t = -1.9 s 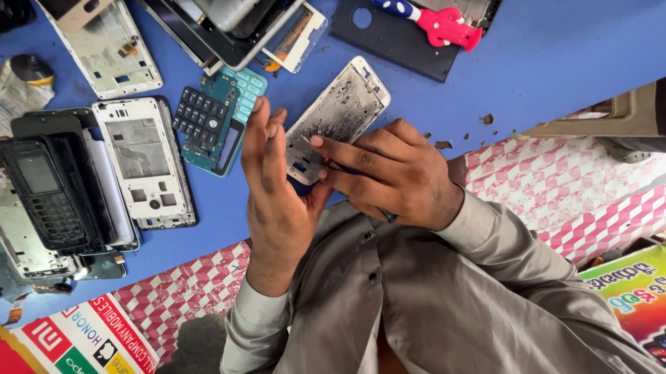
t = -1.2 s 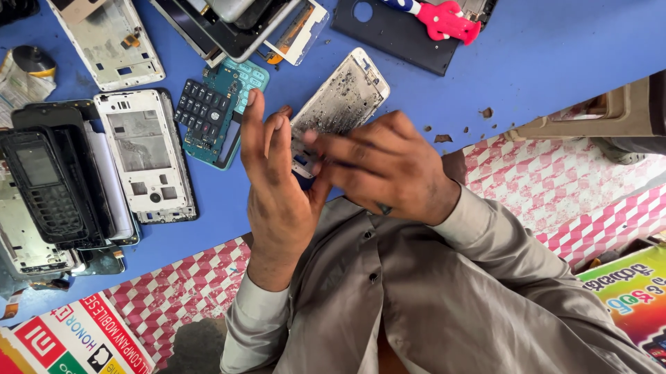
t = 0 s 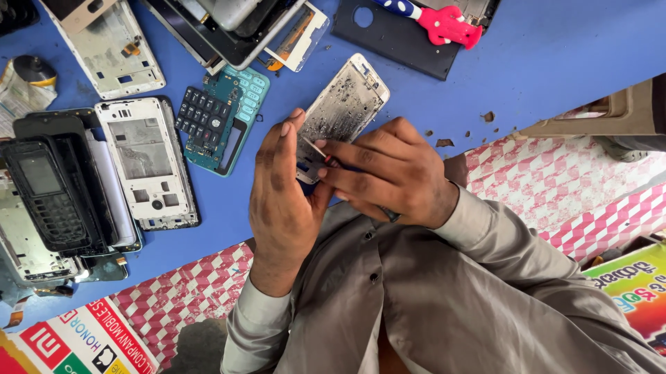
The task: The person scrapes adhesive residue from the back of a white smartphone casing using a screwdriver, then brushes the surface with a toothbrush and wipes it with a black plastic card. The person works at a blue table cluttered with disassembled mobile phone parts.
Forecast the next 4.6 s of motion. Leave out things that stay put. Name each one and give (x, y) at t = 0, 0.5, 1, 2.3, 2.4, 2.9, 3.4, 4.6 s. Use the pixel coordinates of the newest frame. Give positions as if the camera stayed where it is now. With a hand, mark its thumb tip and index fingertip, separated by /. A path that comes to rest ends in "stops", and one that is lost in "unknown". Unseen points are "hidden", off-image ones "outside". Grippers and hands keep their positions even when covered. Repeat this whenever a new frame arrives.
white smartphone casing: (336, 114) (339, 115) (336, 116) (333, 117) (335, 117) (335, 117) (342, 124) (357, 132)
red and black screwdriver: (343, 172) (352, 171) (353, 167) (382, 151) (373, 152) (371, 167) (428, 138) (500, 93)
left hand: (330, 157)/(285, 123) (327, 156)/(291, 126) (328, 155)/(290, 127) (334, 157)/(289, 129) (334, 157)/(290, 128) (332, 155)/(289, 127) (335, 159)/(301, 131) (309, 159)/(306, 145)
right hand: (334, 189)/(327, 171) (341, 184)/(335, 163) (343, 178)/(335, 161) (364, 147)/(356, 131) (362, 159)/(352, 144) (359, 172)/(347, 159) (409, 134)/(424, 115) (452, 127)/(461, 95)

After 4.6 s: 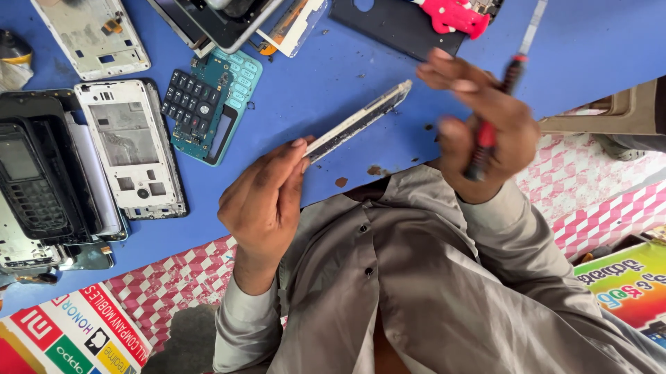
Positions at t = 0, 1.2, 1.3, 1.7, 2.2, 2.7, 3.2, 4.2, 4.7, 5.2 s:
white smartphone casing: (352, 125) (337, 111) (339, 111) (338, 110) (338, 109) (339, 109) (339, 107) (341, 109) (347, 114) (338, 114)
red and black screwdriver: (508, 87) (346, 181) (369, 168) (364, 181) (373, 178) (385, 167) (382, 163) (359, 180) (354, 179) (428, 153)
left hand: (300, 152)/(296, 137) (291, 144)/(282, 124) (292, 147)/(280, 128) (293, 147)/(281, 127) (292, 146)/(281, 126) (293, 147)/(281, 129) (291, 145)/(280, 127) (295, 148)/(285, 132) (298, 150)/(289, 131) (290, 147)/(280, 129)
right hand: (454, 124)/(465, 88) (346, 200)/(337, 175) (368, 169)/(355, 149) (364, 185)/(350, 172) (373, 177)/(360, 165) (386, 153)/(370, 143) (379, 155)/(370, 143) (354, 192)/(343, 171) (346, 188)/(337, 169) (409, 160)/(438, 134)

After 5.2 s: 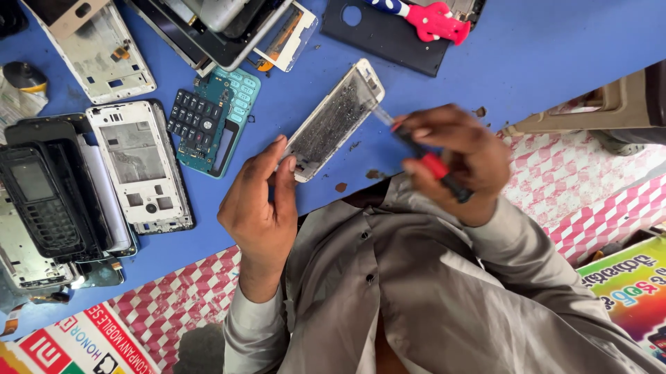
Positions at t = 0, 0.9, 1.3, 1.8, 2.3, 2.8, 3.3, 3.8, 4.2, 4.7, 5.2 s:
white smartphone casing: (332, 121) (332, 128) (329, 132) (296, 132) (266, 126) (254, 134) (260, 137) (325, 144) (340, 149) (334, 131) (332, 136)
red and black screwdriver: (414, 148) (531, 121) (536, 71) (538, 60) (541, 48) stops
pink and blue toothbrush: (411, 14) (411, 14) (411, 14) (411, 14) (421, 100) (363, 207) (402, 146) (485, 137) (470, 138) (363, 193) (379, 179)
left hand: (289, 154)/(278, 137) (302, 164)/(286, 144) (302, 168)/(288, 142) (264, 166)/(252, 144) (233, 167)/(222, 153) (213, 176)/(208, 159) (226, 187)/(214, 167) (287, 181)/(275, 173) (305, 186)/(294, 183) (287, 194)/(281, 171) (285, 189)/(275, 166)
right hand: (400, 159)/(424, 132) (518, 125)/(527, 109) (499, 96)/(531, 58) (454, 83)/(468, 42) (447, 128)/(439, 112) (376, 234)/(361, 203) (405, 182)/(407, 140) (485, 159)/(493, 125) (476, 171)/(483, 131) (398, 198)/(375, 190) (395, 189)/(379, 177)

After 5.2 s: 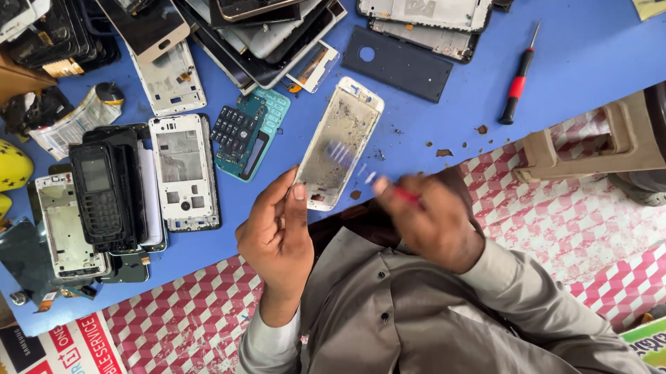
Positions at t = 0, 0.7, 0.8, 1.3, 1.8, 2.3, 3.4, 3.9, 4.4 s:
white smartphone casing: (338, 143) (330, 171) (324, 170) (315, 153) (328, 150) (328, 148) (318, 157) (321, 166) (323, 161)
pink and blue toothbrush: (380, 183) (395, 172) (392, 169) (372, 196) (384, 174) (380, 183) (379, 168) (381, 183) (393, 173)
left hand: (297, 188)/(290, 168) (286, 205)/(286, 188) (280, 203)/(281, 180) (279, 190)/(277, 168) (292, 189)/(289, 169) (289, 180)/(287, 161) (292, 199)/(281, 170) (294, 203)/(295, 174) (293, 201)/(291, 172)
right hand: (396, 195)/(378, 177) (423, 184)/(400, 171) (421, 190)/(398, 172) (403, 207)/(378, 191) (401, 199)/(381, 184) (396, 206)/(373, 193) (399, 196)/(383, 167) (400, 206)/(384, 179) (408, 197)/(394, 173)

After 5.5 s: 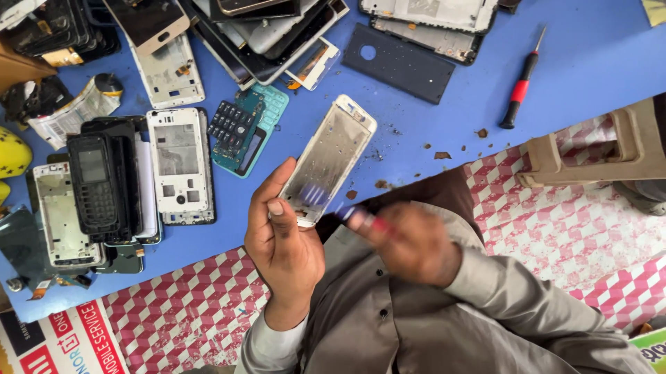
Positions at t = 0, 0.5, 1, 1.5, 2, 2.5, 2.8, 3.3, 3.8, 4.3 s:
white smartphone casing: (326, 161) (320, 167) (323, 164) (309, 166) (211, 169) (258, 179) (273, 171) (300, 160) (269, 141) (261, 131)
pink and blue toothbrush: (354, 215) (406, 175) (370, 225) (379, 190) (443, 164) (511, 133) (513, 129) (500, 132) (455, 136) (444, 123)
left hand: (270, 205)/(287, 166) (271, 204)/(280, 172) (270, 198)/(282, 166) (262, 205)/(268, 171) (196, 219)/(184, 191) (234, 219)/(231, 200) (268, 210)/(257, 192) (289, 203)/(279, 183) (254, 181)/(248, 160) (247, 164)/(232, 141)
right hand: (377, 217)/(359, 207) (417, 201)/(398, 185) (395, 234)/(373, 226) (400, 193)/(383, 179) (449, 181)/(457, 155) (502, 157)/(528, 130) (505, 154)/(533, 124) (497, 155)/(518, 127) (475, 149)/(464, 124) (464, 134)/(450, 113)

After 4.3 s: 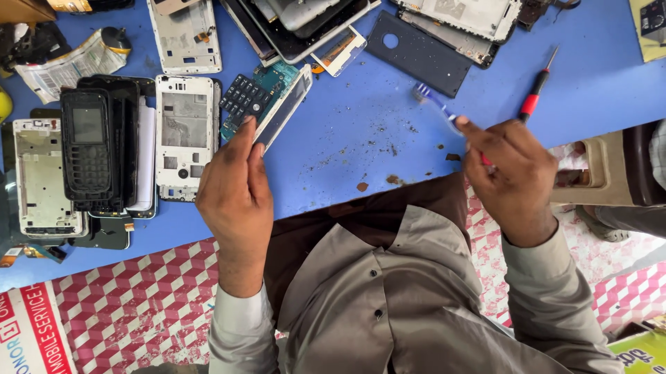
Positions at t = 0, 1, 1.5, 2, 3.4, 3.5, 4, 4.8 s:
white smartphone casing: (279, 112) (242, 117) (243, 113) (240, 111) (245, 112) stops
pink and blue toothbrush: (458, 127) (482, 30) (484, 24) stops
black plastic card with round hole: (418, 54) (418, 54) (418, 54) (404, 55) (370, 100) (375, 81) (348, 115) (340, 97)
left hand: (259, 145)/(249, 118) (237, 146)/(202, 124) (241, 143)/(197, 123) (244, 134)/(191, 118) (248, 137)/(192, 120) stops
right hand: (470, 142)/(462, 119) (477, 71)/(490, 33) (444, 87)/(453, 70) (428, 95)/(443, 59) (433, 91)/(411, 85) (437, 80)/(417, 77) (406, 102)/(384, 99) (390, 87)/(372, 82)

